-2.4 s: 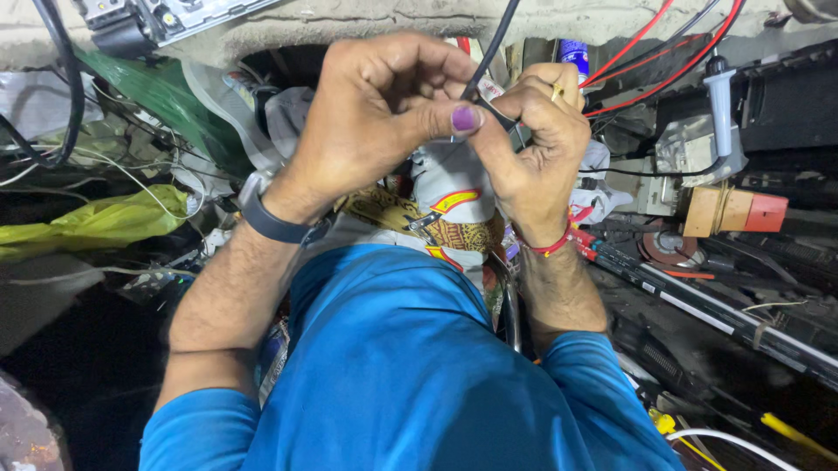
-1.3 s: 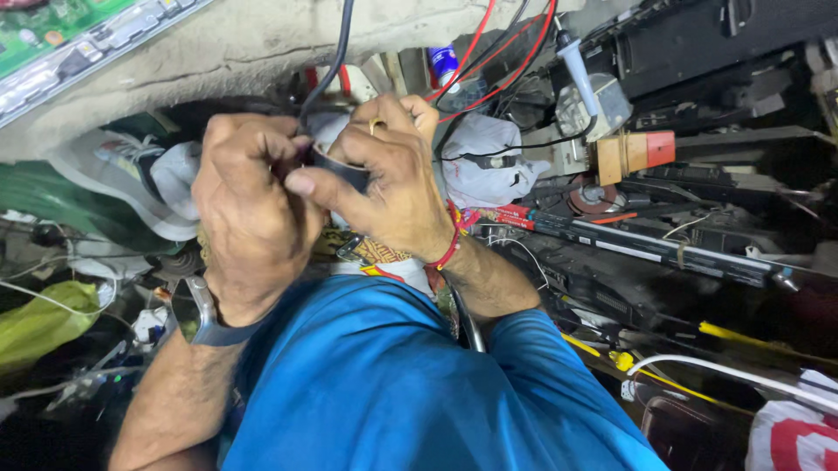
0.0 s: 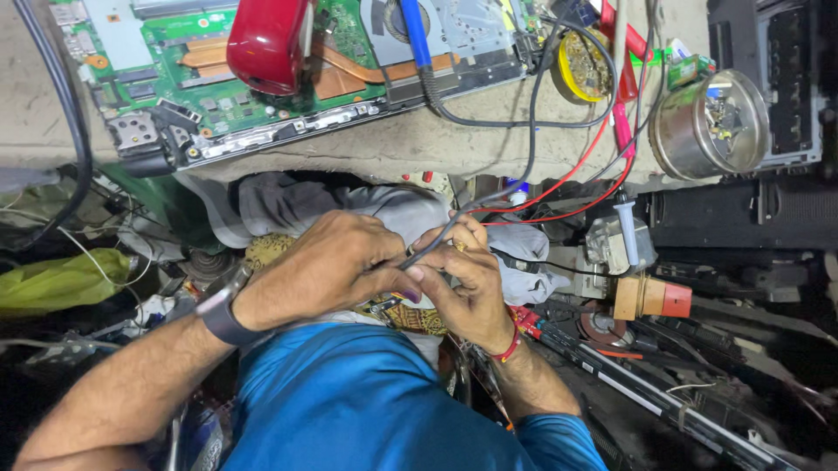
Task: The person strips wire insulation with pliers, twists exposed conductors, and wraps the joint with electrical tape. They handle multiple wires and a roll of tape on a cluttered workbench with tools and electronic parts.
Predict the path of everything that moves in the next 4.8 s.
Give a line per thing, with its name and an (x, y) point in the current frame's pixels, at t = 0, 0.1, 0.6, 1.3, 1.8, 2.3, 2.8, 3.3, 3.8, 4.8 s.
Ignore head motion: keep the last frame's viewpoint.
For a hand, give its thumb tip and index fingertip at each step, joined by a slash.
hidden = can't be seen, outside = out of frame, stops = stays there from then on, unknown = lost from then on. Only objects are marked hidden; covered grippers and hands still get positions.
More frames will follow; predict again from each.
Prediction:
black electrical tape roll: (443, 262) (444, 265) (468, 240) (499, 209) (453, 228) (452, 233) (429, 223) (478, 190) (507, 176) hidden
thin white wire: hidden hidden hidden hidden hidden hidden hidden (399, 230) (330, 220) (313, 261)
black cable: (471, 209) (472, 209) (454, 191) (479, 140) (545, 226) (538, 235) (513, 198) (537, 168) (554, 159) (523, 235)
left hand: (412, 292)/(398, 276) (408, 296)/(402, 288) (390, 300)/(381, 292) (414, 244)/(385, 240) (428, 254)/(405, 249) (422, 264)/(413, 247) (392, 259)/(391, 241) (374, 249)/(375, 219) (207, 259)/(200, 255) (214, 242)/(224, 237)
right hand: (412, 274)/(413, 269) (414, 281)/(414, 278) (405, 312)/(421, 287) (504, 231)/(519, 202) (444, 251)/(476, 221) (439, 253)/(474, 233) (417, 243)/(449, 217) (465, 200)/(501, 185) (498, 180)/(533, 170) (652, 30)/(670, 25)

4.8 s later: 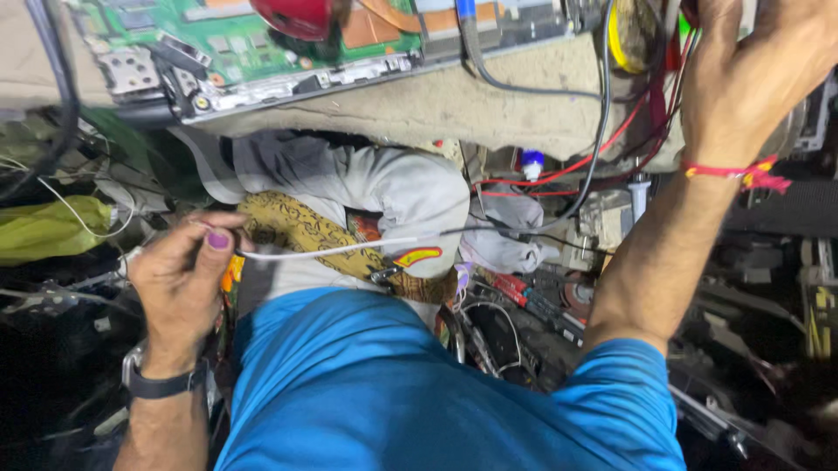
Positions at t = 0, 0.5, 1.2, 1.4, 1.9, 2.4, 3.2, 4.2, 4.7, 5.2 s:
red and yellow pliers: (403, 264) (403, 264) (403, 264) (403, 264) hidden hidden (431, 264) (445, 307) (390, 250) (366, 251)
thin white wire: (334, 250) (334, 280) (375, 271) (369, 266) (372, 284) (404, 267) (389, 222) (377, 261) (365, 247) (343, 234)
black cable: (557, 220) (503, 234) (502, 236) (557, 190) hidden hidden (530, 197) (554, 210) (528, 209) (492, 230)
blue and yellow soldering iron: (465, 7) outside hidden hidden hidden hidden hidden hidden hidden hidden
left hand: (229, 235)/(238, 227) (281, 263)/(282, 243) (337, 224)/(325, 208) (350, 224)/(342, 214) (349, 242)/(338, 237) (391, 261)/(373, 230) (369, 215)/(370, 210) (360, 213)/(378, 216) (364, 223)/(370, 209) (338, 227)/(348, 212)
right hand: outside outside (546, 61)/(560, 51) (436, 214)/(447, 197) (373, 241)/(366, 219) (409, 214)/(401, 213) (410, 301)/(426, 258) (421, 337)/(432, 264) (386, 279)/(392, 218) (378, 271)/(377, 234)

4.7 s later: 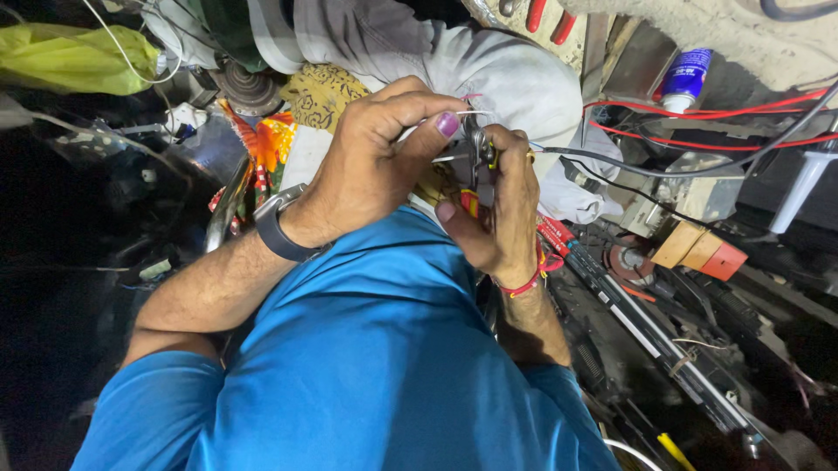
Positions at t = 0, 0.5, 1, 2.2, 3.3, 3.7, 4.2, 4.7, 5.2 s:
red and yellow pliers: (475, 170) (437, 166) (452, 161) (437, 172) (432, 253) (428, 284) stops
thin white wire: (443, 157) (422, 132) (412, 117) (422, 126) (454, 130) (492, 146) (462, 120) (497, 126) (483, 142)
black cable: (681, 171) (629, 186) (666, 168) (676, 183) (705, 181) (698, 192) (750, 164) (720, 213) (713, 214)
left hand: (453, 125)/(465, 110) (422, 120)/(436, 105) (433, 161)/(434, 123) (452, 190)/(398, 149) (437, 106)/(438, 99) (454, 176)/(464, 159) (455, 169)/(447, 163) (481, 168)/(442, 177) (487, 171)/(472, 166)
right hand: (446, 202)/(482, 130) (439, 190)/(451, 145) (436, 194)/(444, 148) (437, 215)/(434, 156) (422, 258)/(442, 197) (474, 171)/(481, 146) (465, 145)/(470, 143) (498, 128)/(492, 118) (520, 126)/(497, 115)

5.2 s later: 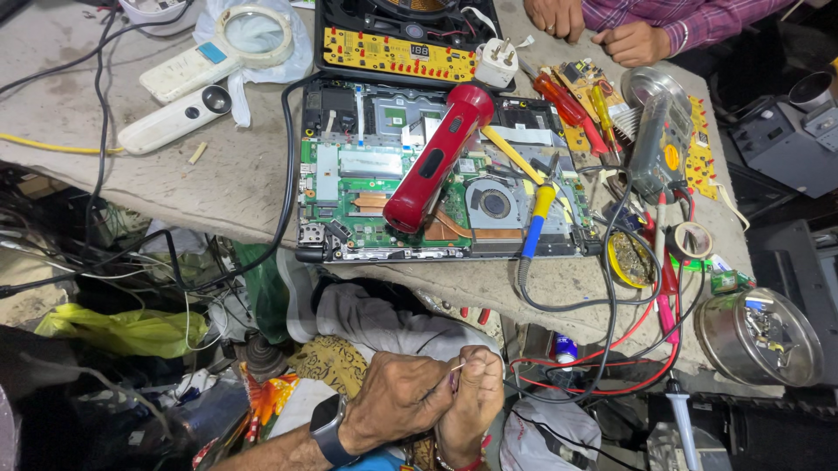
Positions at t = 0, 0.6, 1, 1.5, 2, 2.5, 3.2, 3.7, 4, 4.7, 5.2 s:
thin white wire: (456, 368) (430, 352) (424, 354) (424, 351) (431, 350) (427, 349) (428, 347) (475, 360) (480, 352) (473, 343) (427, 346)
black cable: (583, 395) (589, 384) (590, 387) (573, 386) (583, 387) (583, 389) (580, 388) (584, 369) (575, 366) (572, 370) (545, 377)
left hand: (455, 379)/(448, 379) (432, 386)/(419, 383) (426, 392)/(419, 388) (429, 392)/(422, 392) (447, 401)/(425, 405) (451, 401)/(428, 403) (459, 397)/(437, 401) (457, 365)/(460, 354) (465, 355)/(465, 344) (454, 348)/(455, 339) (438, 346)/(438, 338)
right hand: (479, 360)/(466, 355) (455, 370)/(453, 355) (436, 388)/(433, 368) (444, 394)/(444, 379) (462, 395)/(464, 386) (475, 390)/(475, 384) (480, 385)/(479, 380) (493, 364)/(497, 361) (503, 350)/(501, 357) (523, 362)/(508, 336) (421, 438)/(409, 418)

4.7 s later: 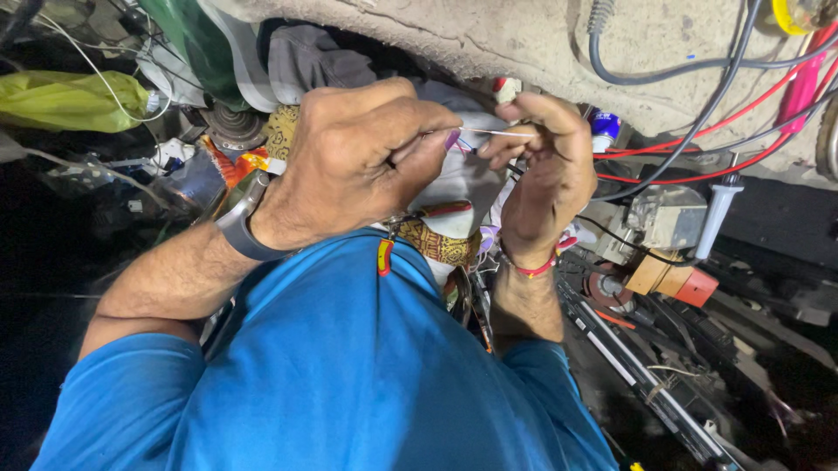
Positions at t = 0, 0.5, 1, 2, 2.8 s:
red and yellow pliers: (399, 229) (385, 245) (422, 243) (369, 244) (354, 255)
thin white wire: (478, 131) (399, 134) (403, 133) (423, 146) (427, 159)
black cable: (642, 186) (594, 197) (579, 193) (566, 205) (508, 199)
left hand: (444, 138)/(448, 123) (417, 134)/(419, 121) (420, 136)/(415, 125) (392, 164)/(396, 145) (410, 156)/(416, 130)
right hand: (555, 164)/(534, 117) (400, 231)/(385, 210) (443, 248)/(442, 213) (405, 255)/(411, 243) (450, 156)/(439, 115)

